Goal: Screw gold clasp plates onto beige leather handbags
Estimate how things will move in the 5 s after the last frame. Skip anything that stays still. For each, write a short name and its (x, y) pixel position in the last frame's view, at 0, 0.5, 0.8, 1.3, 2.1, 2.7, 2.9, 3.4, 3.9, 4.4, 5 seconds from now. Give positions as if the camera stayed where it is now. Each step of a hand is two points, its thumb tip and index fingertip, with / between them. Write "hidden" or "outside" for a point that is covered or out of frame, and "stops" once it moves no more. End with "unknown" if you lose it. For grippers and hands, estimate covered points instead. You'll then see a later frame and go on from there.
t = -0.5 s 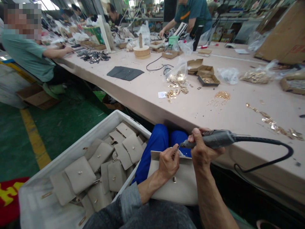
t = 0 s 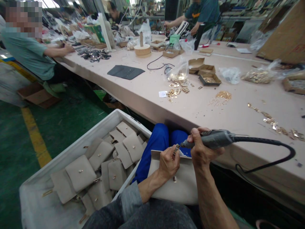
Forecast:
grey electric screwdriver: (210, 139) (203, 134) (201, 128) (195, 123) (190, 121) (186, 121) (206, 117) (239, 131) (256, 122) (267, 116) (256, 116)
beige leather handbag: (174, 179) (174, 178) (176, 175) (176, 171) (176, 172) (175, 173) (176, 172) (176, 175) (181, 159) (184, 153) (185, 150)
gold clasp plate: (177, 147) (178, 146) (178, 141) (177, 140) (177, 140) (178, 141) (177, 139) (176, 139) stops
left hand: (179, 151)/(180, 147) (177, 148)/(180, 148) (178, 142)/(180, 145) (178, 140)/(180, 141) (176, 143)/(179, 144) (176, 144)/(178, 143) (177, 142)/(178, 139) (178, 139)/(179, 141) stops
right hand: (194, 128)/(199, 130) (189, 125)/(194, 127) (190, 120)/(193, 122) (186, 117)/(189, 120) (182, 116)/(184, 119) (176, 118)/(180, 119) (192, 114)/(196, 115) (230, 122)/(235, 124) unknown

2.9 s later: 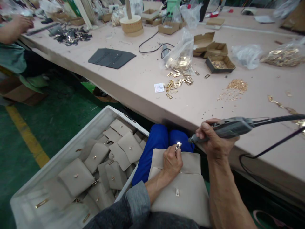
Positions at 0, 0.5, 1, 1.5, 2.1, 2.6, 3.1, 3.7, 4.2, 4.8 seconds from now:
grey electric screwdriver: (224, 130) (278, 156) (294, 134) (304, 120) (284, 116) (284, 116) (284, 117) (285, 117) (295, 140) (211, 159)
beige leather handbag: (177, 189) (178, 194) (184, 175) (187, 167) (188, 160) (190, 160) (190, 161) (191, 162) (181, 190) (176, 196)
left hand: (178, 150)/(179, 146) (179, 148)/(180, 149) (181, 151)/(179, 151) (181, 151)/(178, 150) (180, 148)/(178, 148) (181, 148)/(179, 148) (182, 148)/(179, 148) (183, 148)/(180, 148) (179, 148)/(180, 150) (177, 152)/(178, 153)
right hand: (201, 124)/(207, 124) (263, 140)/(269, 143) unknown

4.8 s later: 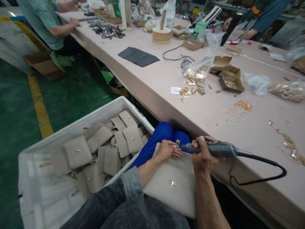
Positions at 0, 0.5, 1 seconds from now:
grey electric screwdriver: (212, 149) (203, 146) (192, 142)
right hand: (199, 137)/(204, 140) (192, 135)/(195, 138) (179, 135)/(183, 136)

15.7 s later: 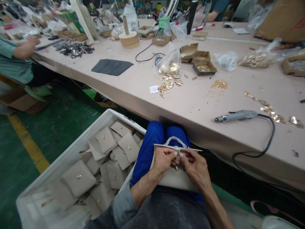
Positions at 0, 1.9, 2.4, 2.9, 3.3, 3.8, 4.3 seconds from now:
beige leather handbag: (176, 172) hidden hidden (183, 161) (176, 177) stops
gold clasp plate: (179, 153) hidden hidden hidden (176, 147) stops

